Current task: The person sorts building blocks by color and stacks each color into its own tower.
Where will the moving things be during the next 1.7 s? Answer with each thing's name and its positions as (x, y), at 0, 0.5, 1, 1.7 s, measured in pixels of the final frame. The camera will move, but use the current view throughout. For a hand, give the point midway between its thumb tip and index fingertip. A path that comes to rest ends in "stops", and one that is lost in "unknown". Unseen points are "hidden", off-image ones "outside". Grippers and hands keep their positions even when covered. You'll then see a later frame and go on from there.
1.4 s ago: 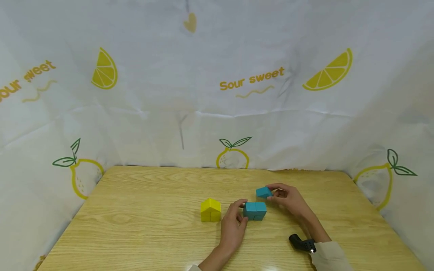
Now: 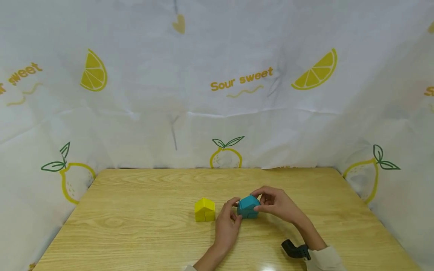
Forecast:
right hand: (260, 203) (258, 204) (258, 204) (269, 194)

